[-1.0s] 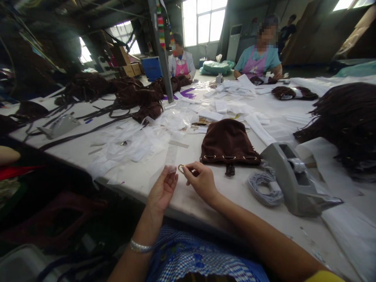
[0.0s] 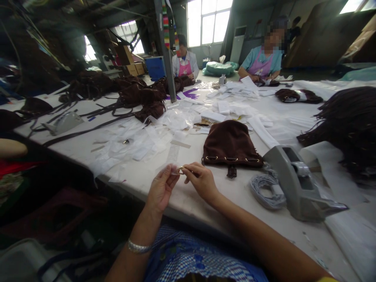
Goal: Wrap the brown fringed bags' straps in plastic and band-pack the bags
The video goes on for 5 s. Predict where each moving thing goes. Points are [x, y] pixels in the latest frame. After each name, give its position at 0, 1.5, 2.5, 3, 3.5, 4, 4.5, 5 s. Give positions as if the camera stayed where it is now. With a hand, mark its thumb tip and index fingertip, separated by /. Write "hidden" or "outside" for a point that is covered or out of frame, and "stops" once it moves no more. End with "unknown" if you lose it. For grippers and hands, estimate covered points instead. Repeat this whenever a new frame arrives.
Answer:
brown bag strap with gold buckle: [183, 171] [177, 176] [178, 176] [176, 175] [175, 173] [174, 172] [178, 175] [180, 178]
clear plastic sleeve: [168, 173] [163, 179] [166, 177] [165, 176] [167, 173] [164, 172] [168, 179] [167, 187]
left hand: [170, 167]/[172, 166] [164, 173]/[164, 172] [172, 172]/[172, 170] [172, 172]/[175, 173] [176, 175]/[175, 174] [181, 175]/[179, 174] [179, 182]/[180, 173] [178, 176]/[176, 186]
right hand: [183, 170]/[180, 170] [176, 178]/[178, 177] [178, 178]/[181, 169] [180, 177]/[177, 175] [181, 178]/[181, 171] [182, 177]/[179, 166] [181, 179]/[177, 173] [193, 171]/[192, 173]

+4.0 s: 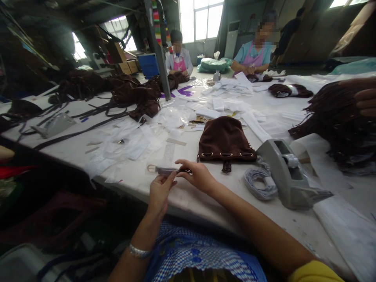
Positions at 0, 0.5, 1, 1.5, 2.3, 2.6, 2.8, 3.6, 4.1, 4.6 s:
brown bag strap with gold buckle: [169, 170] [173, 173] [176, 175] [172, 177] [171, 175] [185, 169] [188, 166] [170, 182] stops
clear plastic sleeve: [160, 170] [164, 176] [163, 184] [167, 183] [167, 177] [179, 172] [179, 169] [165, 185] [164, 188] [167, 186]
left hand: [176, 172]/[175, 171] [174, 179]/[175, 170] [173, 174]/[172, 184] [182, 163]/[183, 170] [180, 172]/[176, 180] [188, 170]/[184, 176] [187, 169]/[183, 174] [164, 188]/[164, 188] [148, 187]/[158, 182] [161, 200]/[159, 185]
right hand: [178, 174]/[175, 164] [177, 176]/[173, 171] [189, 168]/[188, 170] [188, 169]/[184, 167] [192, 166]/[186, 161] [194, 167]/[185, 161] [201, 164]/[193, 157] [188, 170]/[185, 168] [188, 169]/[185, 171] [171, 198]/[164, 187]

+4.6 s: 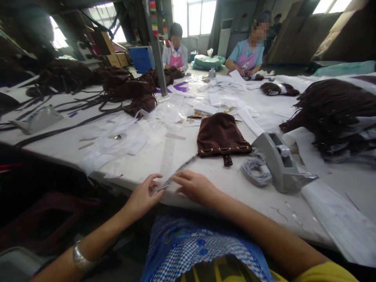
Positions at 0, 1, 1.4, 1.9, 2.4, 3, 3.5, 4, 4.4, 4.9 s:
brown bag strap with gold buckle: [173, 175] [193, 198] [199, 183] [205, 181] [205, 180] [206, 185] [207, 179] [208, 184] stops
clear plastic sleeve: [172, 178] [193, 196] [199, 179] [204, 178] [205, 177] [206, 184] [207, 178] [207, 182] stops
left hand: [166, 191]/[163, 178] [199, 191]/[194, 196] [204, 181]/[205, 180] [207, 181]/[208, 183] [210, 181]/[210, 182] [208, 180]/[209, 177] [206, 178]/[209, 172] [207, 179]/[211, 175] [204, 176]/[210, 176] [208, 181]/[212, 180]
right hand: [176, 189]/[169, 179] [197, 214]/[190, 204] [203, 195]/[199, 188] [206, 189]/[206, 198] [214, 192]/[205, 182] [215, 188]/[207, 183] [217, 180]/[212, 176] [215, 184]/[207, 179] [216, 181]/[210, 174] [218, 181]/[208, 178]

